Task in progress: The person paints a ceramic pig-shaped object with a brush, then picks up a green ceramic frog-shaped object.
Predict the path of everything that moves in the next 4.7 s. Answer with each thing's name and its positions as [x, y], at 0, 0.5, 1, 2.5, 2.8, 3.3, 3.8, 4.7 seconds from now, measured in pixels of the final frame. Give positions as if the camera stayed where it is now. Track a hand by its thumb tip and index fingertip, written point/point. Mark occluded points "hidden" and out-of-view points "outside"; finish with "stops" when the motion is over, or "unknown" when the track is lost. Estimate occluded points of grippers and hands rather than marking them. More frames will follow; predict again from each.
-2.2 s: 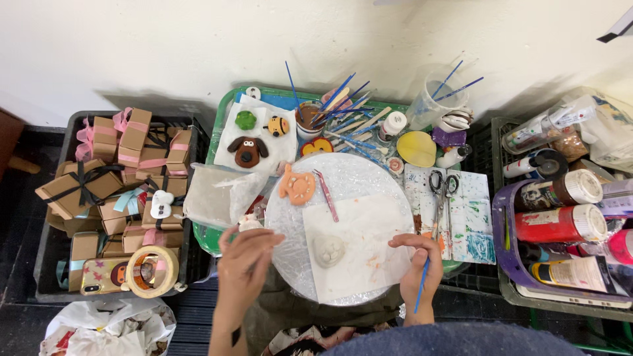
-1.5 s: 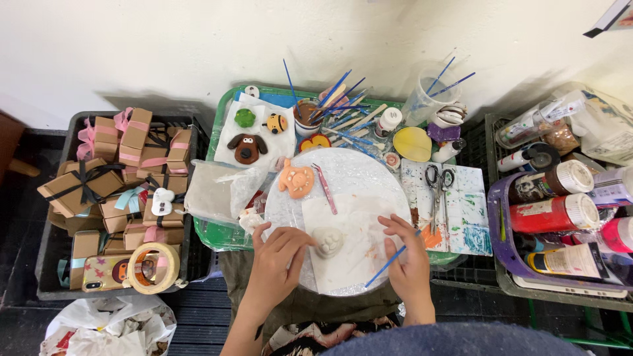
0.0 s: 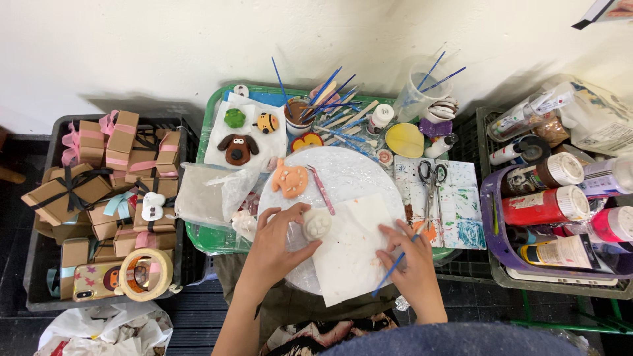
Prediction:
blue paintbrush: [398, 262] [374, 261] [399, 273] [391, 252] [394, 252] [399, 250] [428, 254] [475, 264]
white paper towel: [353, 249] [346, 252] [363, 260] [215, 220] [260, 219] [254, 195] [253, 204] [253, 204]
unpainted grey clay figure: [316, 223] [333, 216] [345, 218] [346, 235] stops
left hand: [318, 244]/[303, 210] [332, 234]/[320, 209] [342, 237]/[336, 200] [186, 224]/[190, 208] [241, 243]/[238, 215] [254, 228]/[250, 208] [292, 243]/[286, 219] [346, 262]/[335, 217]
right hand: [378, 253]/[389, 250] [353, 255]/[360, 240] [380, 262]/[381, 258] [372, 230]/[387, 237] [375, 230]/[391, 240] [381, 230]/[395, 238] [417, 229]/[410, 223] [446, 236]/[449, 236]

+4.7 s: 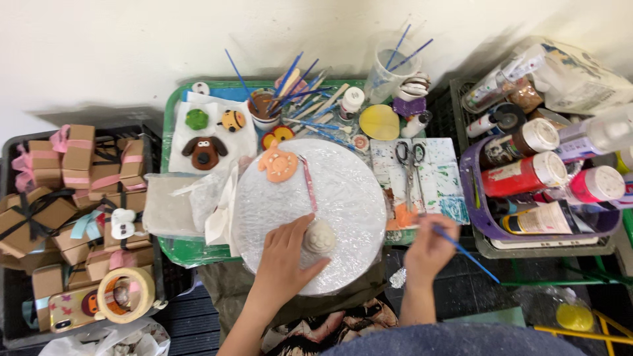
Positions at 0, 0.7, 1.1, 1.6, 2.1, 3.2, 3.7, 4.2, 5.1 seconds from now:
blue paintbrush: [455, 244] [425, 216] [448, 206] [432, 247] [344, 207] stops
white paper towel: [224, 210] [224, 210] [224, 210] [224, 210] [224, 210] [224, 210] [264, 233] [210, 215] [257, 229]
pink tweezers: [309, 184] [309, 184] [309, 184] [309, 184] [309, 184] [309, 184] [304, 170] [424, 195] [456, 229]
left hand: [327, 260]/[310, 217] [321, 254]/[308, 215] [323, 254]/[310, 216] [325, 251]/[309, 213] [326, 246]/[314, 214] [336, 239]/[329, 229] [243, 241]/[219, 221] [200, 233]/[179, 228] [267, 260]/[255, 235]
right hand: [425, 219]/[428, 219] [408, 207]/[422, 203] [432, 199]/[446, 197] [418, 218]/[431, 220] [355, 207]/[341, 196] [340, 210]/[330, 220] [302, 184]/[311, 175] [421, 195]/[430, 187] [450, 226]/[446, 220]

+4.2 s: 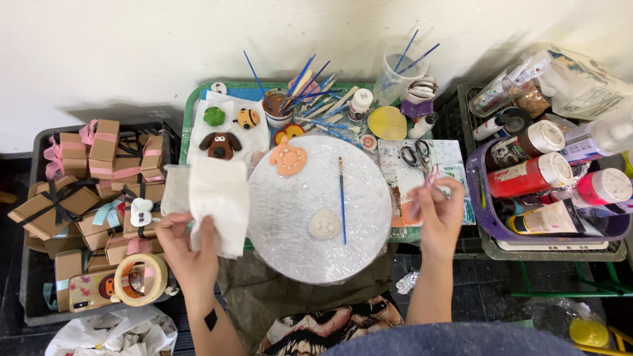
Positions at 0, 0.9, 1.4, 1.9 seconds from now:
white paper towel: [219, 205] [261, 219] [273, 213] [273, 214]
pink tweezers: [427, 190] [461, 226] [452, 224] [451, 219]
left hand: [209, 221]/[189, 215] [272, 249]/[261, 225] [288, 244]/[277, 216] [289, 247]/[278, 218]
right hand: [425, 189]/[433, 181] [454, 223]/[451, 217] [449, 220]/[446, 216] [447, 215]/[445, 212]

